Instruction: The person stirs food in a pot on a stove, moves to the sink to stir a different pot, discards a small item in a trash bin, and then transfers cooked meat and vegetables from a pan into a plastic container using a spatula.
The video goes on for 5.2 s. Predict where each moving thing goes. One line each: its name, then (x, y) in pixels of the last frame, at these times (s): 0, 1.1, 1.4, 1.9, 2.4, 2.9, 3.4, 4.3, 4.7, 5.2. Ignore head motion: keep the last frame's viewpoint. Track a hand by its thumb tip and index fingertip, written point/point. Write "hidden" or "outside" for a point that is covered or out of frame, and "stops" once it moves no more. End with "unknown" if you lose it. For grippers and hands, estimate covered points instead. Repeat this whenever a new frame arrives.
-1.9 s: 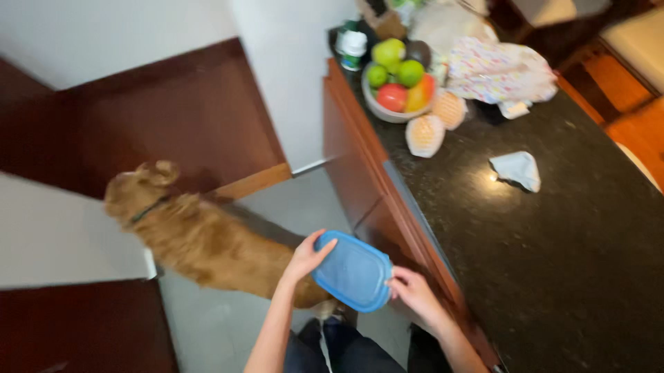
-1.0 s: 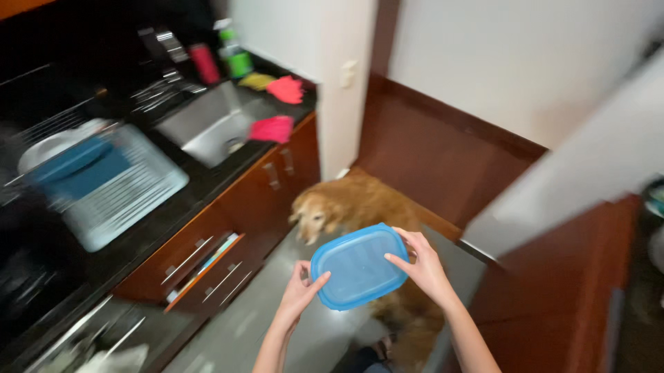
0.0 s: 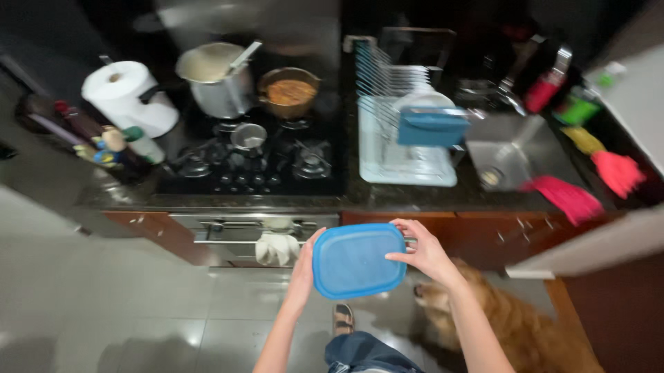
blue plastic lid: (359, 260) (328, 200) (321, 181) (277, 162) (269, 161) (278, 151) (276, 152) (276, 148) (273, 155) (265, 153)
clear plastic container: (359, 263) (299, 174) (298, 157) (255, 147) (262, 147) (272, 138) (264, 143) (254, 143) (250, 148) (255, 144)
small saucepan with black handle: (248, 138) (248, 138) (248, 138) (248, 138) (248, 138) (248, 138) (238, 127) (198, 135) (205, 133) (194, 142)
left hand: (309, 242)/(326, 228) (238, 164)/(260, 160) (253, 148)/(259, 145) (217, 156)/(222, 143) (228, 150)/(232, 146) (218, 138)/(211, 133) (224, 148)/(224, 149) (195, 162)/(193, 162) (203, 159)/(201, 160) (196, 170)/(194, 170)
right hand: (385, 257)/(390, 226) (342, 168)/(346, 163) (340, 141)/(335, 146) (269, 127)/(270, 115) (267, 124)/(275, 131) (270, 123)/(282, 124) (259, 121)/(280, 128) (257, 130)/(276, 120) (259, 140)/(270, 126) (270, 133)/(269, 119)

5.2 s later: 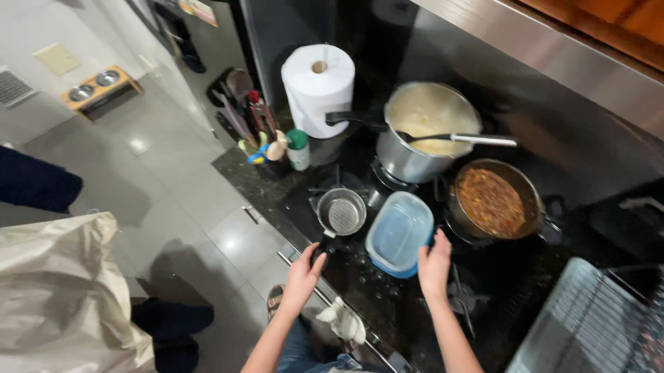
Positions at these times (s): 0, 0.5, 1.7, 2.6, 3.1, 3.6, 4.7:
small saucepan with black handle: (341, 211) (296, 194) (280, 184) (282, 174) (268, 175) stops
utensil holder with utensils: (264, 151) (264, 151) (256, 146) (258, 128) stops
left hand: (323, 254)/(320, 244) (270, 229)/(270, 222) (258, 154)/(242, 123) (260, 142)/(248, 104) (254, 176)/(255, 169) (253, 161)/(258, 156) (372, 185)/(384, 186)
right hand: (427, 248)/(440, 230) (320, 214)/(321, 210) (277, 193)/(296, 193) (285, 180)/(300, 183) (265, 180)/(276, 186) (270, 191)/(274, 194) (480, 147)/(493, 133)

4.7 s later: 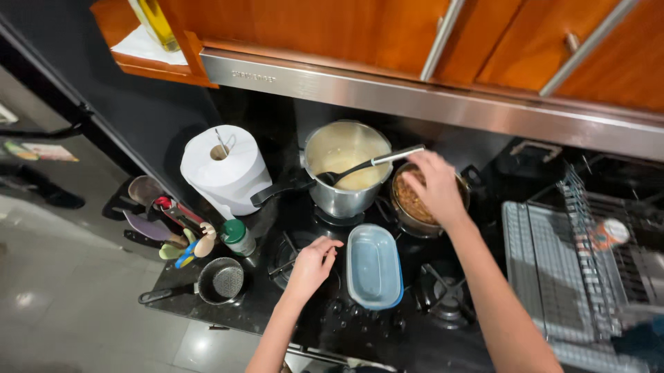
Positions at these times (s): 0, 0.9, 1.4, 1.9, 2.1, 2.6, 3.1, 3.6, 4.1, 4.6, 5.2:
large steel pressure cooker pot: (347, 166) (347, 166) (340, 172) (326, 181) (332, 201) (398, 279) outside outside outside outside outside
black serving spoon with steel handle: (370, 163) (370, 163) (354, 160) (357, 171) (368, 197) (438, 287) outside outside outside outside outside
left hand: (332, 251)/(343, 245) (305, 167)/(289, 163) (309, 166)/(295, 187) (276, 192)/(267, 210) (275, 210)/(261, 229) (336, 264)/(315, 276) outside outside outside outside outside
right hand: (404, 174)/(407, 158) (396, 140)/(405, 141) (374, 134)/(390, 130) (380, 153)/(390, 139) (387, 176)/(414, 156) (476, 280)/(514, 271) outside outside outside outside outside

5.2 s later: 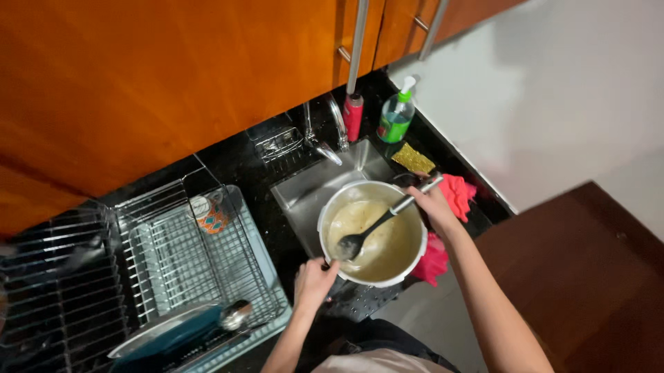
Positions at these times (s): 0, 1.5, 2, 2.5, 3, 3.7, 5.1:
large steel pressure cooker pot: (372, 233) (351, 197) (351, 194) (351, 192) (350, 203) (344, 198) (344, 198)
black serving spoon with steel handle: (390, 213) (362, 184) stops
dark pink cloth: (432, 259) (432, 259) (432, 259) (394, 238) (423, 240) (427, 263) hidden
left hand: (337, 261)/(333, 272) (326, 215)/(326, 229) (330, 210)/(326, 226) (333, 208)/(328, 222) (336, 231)/(334, 241) (338, 274)/(345, 263) outside
right hand: (407, 187)/(414, 173) (364, 155)/(374, 156) (395, 207)/(391, 201) (392, 228)/(394, 228) (448, 253)/(443, 244) (389, 239)/(386, 240) outside

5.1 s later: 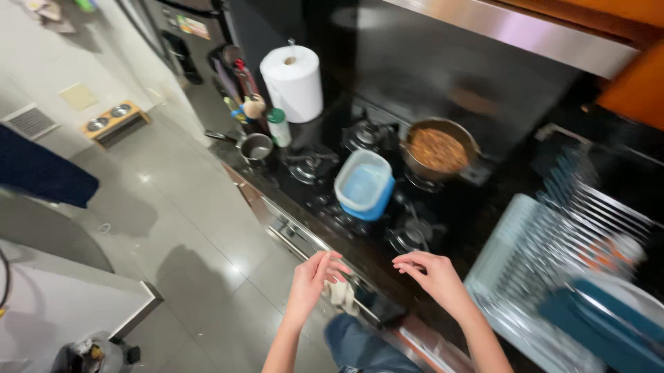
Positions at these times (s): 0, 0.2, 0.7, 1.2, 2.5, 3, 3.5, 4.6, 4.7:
wooden spoon: hidden (231, 56) (231, 56) (231, 56) (264, 9) (325, 114) (382, 154) (447, 161) (449, 163)
left hand: (329, 253)/(342, 262) (290, 218)/(305, 207) (250, 138)/(258, 136) (204, 76)/(212, 73) (206, 60)/(211, 46) (271, 121)/(283, 114) (331, 164)/(337, 167) (371, 138)/(376, 135) (377, 135)/(381, 132)
right hand: (400, 267)/(394, 265) (365, 215)/(361, 215) (299, 150)/(294, 148) (240, 93)/(239, 90) outside (346, 106)/(352, 112) (362, 150)/(369, 152) (443, 177)/(447, 173) (443, 181)/(449, 177)

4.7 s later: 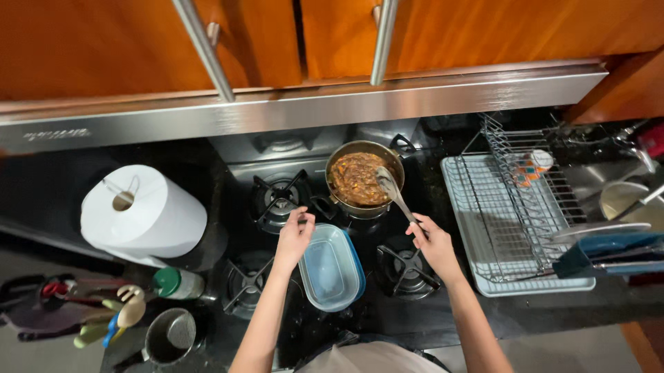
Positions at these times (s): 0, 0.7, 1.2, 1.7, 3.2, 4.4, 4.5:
wooden spoon: (396, 197) (373, 204) (372, 205) (380, 195) (408, 180) (377, 166) (375, 166)
bay leaf: hidden hidden hidden hidden (340, 171) (345, 185) (345, 186)
left hand: (310, 221)/(308, 211) (313, 205)/(313, 200) (315, 196)/(314, 187) (334, 179)/(337, 176) (335, 174)/(332, 172) (339, 188)/(336, 187) (339, 189)/(336, 188)
right hand: (413, 225)/(411, 215) (388, 221)/(385, 209) (379, 213)/(371, 204) (386, 205)/(383, 196) (414, 182)/(410, 182) (374, 186)/(377, 184) (371, 188)/(374, 182)

